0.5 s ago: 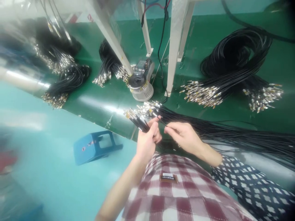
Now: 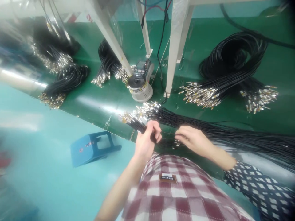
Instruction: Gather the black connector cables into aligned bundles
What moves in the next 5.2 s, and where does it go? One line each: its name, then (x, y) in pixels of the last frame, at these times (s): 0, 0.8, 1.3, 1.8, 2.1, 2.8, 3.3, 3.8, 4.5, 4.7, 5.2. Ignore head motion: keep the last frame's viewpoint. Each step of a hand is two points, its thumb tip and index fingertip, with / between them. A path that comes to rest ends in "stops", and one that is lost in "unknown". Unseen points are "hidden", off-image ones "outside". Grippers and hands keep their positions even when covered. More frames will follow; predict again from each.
bundle of black connector cables: (140, 126) (135, 134) (135, 125) (137, 126) (136, 126) (135, 125) (138, 124) (137, 129) (131, 129) (131, 132) (129, 133)
single black connector cable: hidden hidden (166, 123) (167, 135) (169, 133) (167, 131) (162, 133) hidden hidden hidden hidden
single black connector cable: hidden hidden hidden hidden hidden hidden hidden hidden (169, 134) (169, 142) (162, 142)
left hand: (152, 122)/(158, 132) (146, 127)/(141, 141) (147, 120)/(149, 119) (151, 122)/(155, 121) (151, 123)/(154, 119) (148, 122)/(152, 120) (150, 121)/(155, 122) (145, 124)/(147, 133) (146, 125)/(149, 121) (147, 128)/(149, 128) (146, 128)/(147, 131)
right hand: (175, 136)/(175, 138) (175, 122)/(175, 122) (176, 130)/(176, 131) (183, 146)/(184, 147) (187, 145)/(189, 148) (180, 140)/(182, 143) (169, 138)/(172, 141) (165, 118)/(166, 118) (184, 145)/(185, 146) (182, 147)/(183, 150) (171, 147)/(175, 149)

